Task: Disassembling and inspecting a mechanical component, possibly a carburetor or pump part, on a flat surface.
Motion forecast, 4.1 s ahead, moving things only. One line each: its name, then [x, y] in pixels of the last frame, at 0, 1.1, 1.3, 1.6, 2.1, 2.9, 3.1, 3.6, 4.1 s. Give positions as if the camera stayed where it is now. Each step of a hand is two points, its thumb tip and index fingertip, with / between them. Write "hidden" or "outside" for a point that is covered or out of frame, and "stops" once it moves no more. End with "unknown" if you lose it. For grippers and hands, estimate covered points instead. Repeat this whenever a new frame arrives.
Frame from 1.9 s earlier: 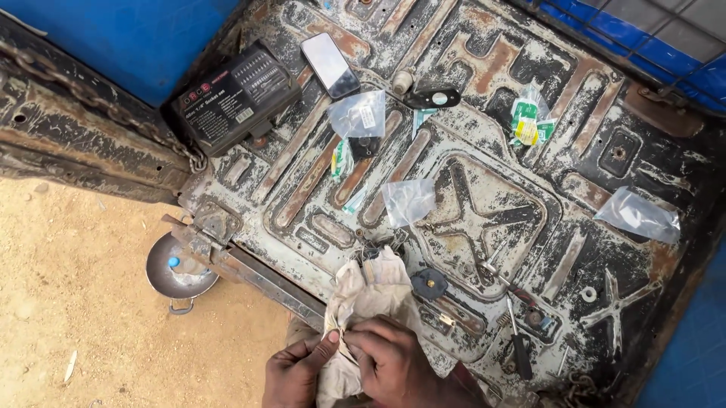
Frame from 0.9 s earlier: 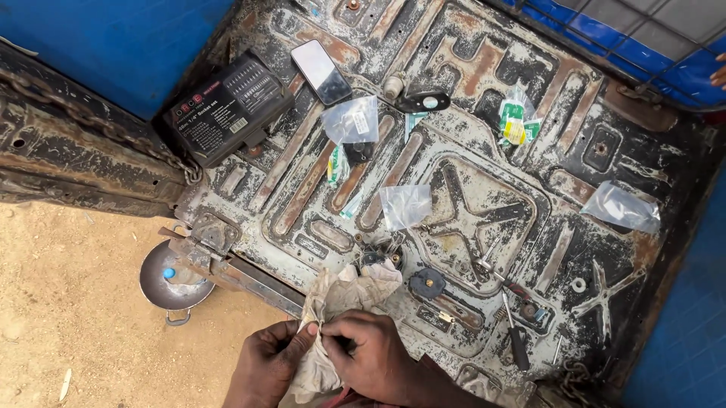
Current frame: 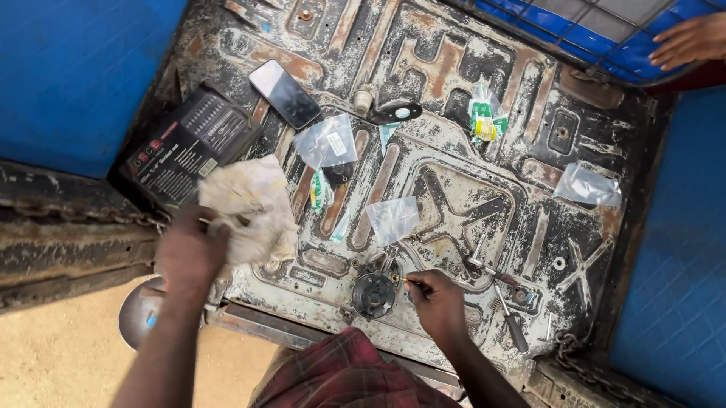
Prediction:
stained beige rag: [250, 210] [265, 237] stops
carburetor with black cap: [373, 292] [384, 295] [387, 294] [391, 298] [390, 298] [397, 299] [401, 304] [398, 318] [395, 315]
left hand: [225, 228]/[211, 217] [363, 300]/[371, 275] [383, 317]/[375, 277] [389, 321]/[375, 280] [384, 320]/[374, 281] [399, 320]/[376, 291] [400, 305]/[380, 275] [406, 287]/[402, 283] [403, 289]/[403, 274]
right hand: [406, 285]/[408, 278] [413, 284]/[410, 275] [408, 276]/[409, 271] [389, 264]/[409, 278] [404, 269]/[405, 258] [541, 326]/[553, 334] [535, 329]/[543, 342] [554, 330]/[566, 347] [550, 317]/[563, 312]

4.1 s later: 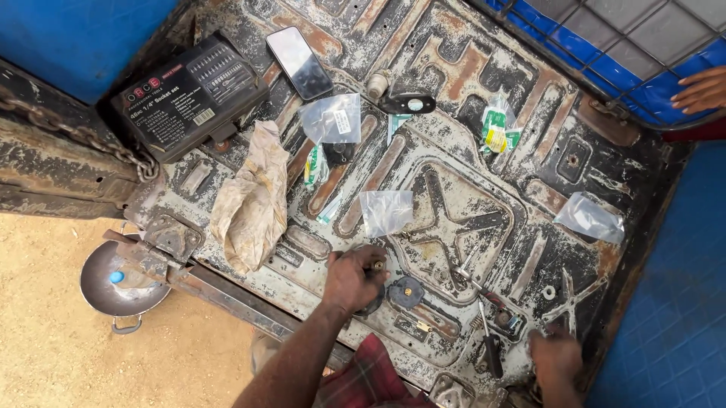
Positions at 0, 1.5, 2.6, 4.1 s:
left hand: [385, 271]/[389, 256] [385, 260]/[377, 255] [383, 264]/[378, 255] [378, 315]/[362, 248]
right hand: [530, 336]/[545, 334] [375, 244]/[377, 235] [386, 257]/[403, 251] [373, 276]/[363, 267]

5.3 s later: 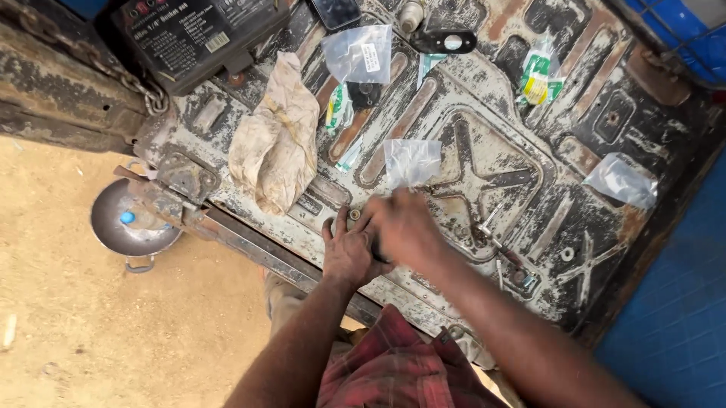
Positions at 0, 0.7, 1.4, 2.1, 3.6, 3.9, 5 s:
left hand: [389, 267]/[383, 216] [386, 273]/[370, 210] [379, 277]/[365, 212] [378, 280]/[366, 215] [382, 284]/[372, 226] [381, 282]/[369, 214] [380, 282]/[368, 212]
right hand: [392, 223]/[380, 207] [376, 247]/[376, 240] [404, 252]/[395, 241] [397, 258]/[385, 245] [387, 237]/[380, 222] [393, 253]/[383, 243] [399, 242]/[402, 224]

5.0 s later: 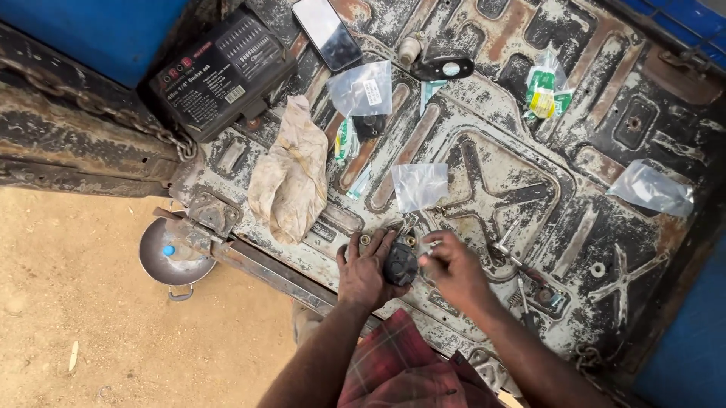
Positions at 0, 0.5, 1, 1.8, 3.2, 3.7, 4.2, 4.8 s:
small silver wrench: [429, 249] [540, 248] [512, 246] [535, 248] [406, 232] [404, 231] [411, 232] hidden
left hand: [409, 302]/[394, 234] [412, 292]/[385, 234] [414, 277]/[379, 227] [409, 287]/[386, 228] stops
right hand: [425, 262]/[428, 244] [534, 247]/[540, 230] [503, 245]/[502, 233] [525, 252]/[531, 256] [408, 237]/[411, 238] [404, 237]/[407, 239] [407, 239]/[423, 234] [405, 244]/[397, 222]

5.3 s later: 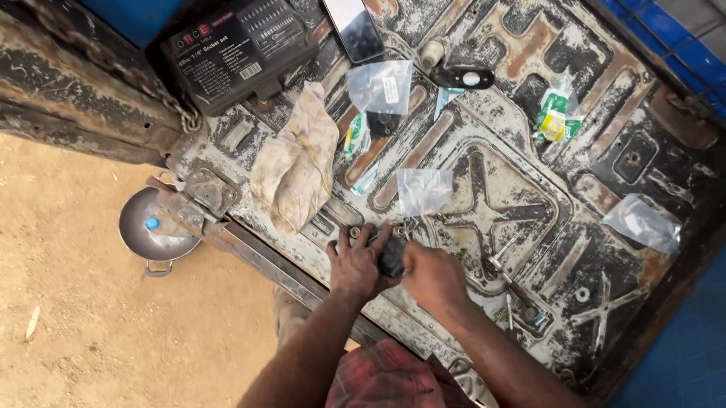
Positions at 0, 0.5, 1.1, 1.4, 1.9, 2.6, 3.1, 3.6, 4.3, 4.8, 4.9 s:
carburetor with black cap: [390, 254] [392, 256] [394, 261] [397, 260] [399, 249] [396, 272] [390, 264] stops
small silver wrench: hidden [410, 252] [409, 264] [430, 222] [473, 240] [521, 259] stops
left hand: [408, 285]/[391, 223] [404, 290]/[392, 225] [404, 296]/[395, 230] [405, 295]/[398, 230] [420, 269]/[388, 223] [365, 236]/[377, 273] [379, 270]/[370, 283] [371, 286]/[359, 287] [289, 327]/[304, 314] [298, 339]/[299, 327] [300, 337]/[301, 326]
right hand: [413, 276]/[408, 266] [428, 244]/[424, 233] [412, 251]/[419, 248] [431, 236]/[432, 240] [505, 255]/[502, 233] [410, 282]/[411, 252] [406, 266]/[408, 237] [424, 281]/[432, 260] [510, 328]/[509, 322] [481, 386]/[479, 388] [477, 386]/[479, 389]

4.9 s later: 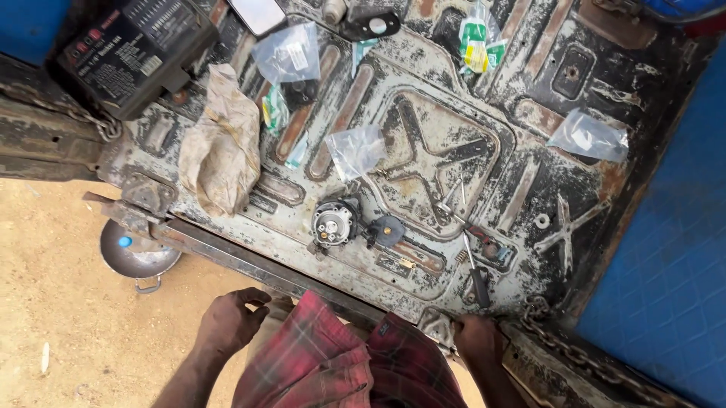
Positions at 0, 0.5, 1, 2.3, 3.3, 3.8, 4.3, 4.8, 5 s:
small clear plastic bag: [355, 151] [355, 151] [355, 151] [376, 135] [498, 71] outside outside hidden hidden
crumpled clear plastic bag: [589, 136] [589, 136] [589, 136] [589, 136] [517, 73] outside outside hidden hidden
left hand: [263, 312]/[265, 301] [261, 307]/[264, 299] [379, 261]/[380, 266] [303, 249]/[303, 254] [250, 273]/[251, 264] [217, 271]/[217, 262] [210, 260]/[211, 248] [246, 233]/[248, 217] [253, 229]/[256, 226]
right hand: [455, 325]/[458, 327] [454, 325]/[464, 323] [378, 267]/[377, 269] [392, 129]/[398, 143] [524, 93]/[529, 96] [335, 25]/[346, 33] outside [510, 221]/[514, 219] [526, 252]/[530, 245]

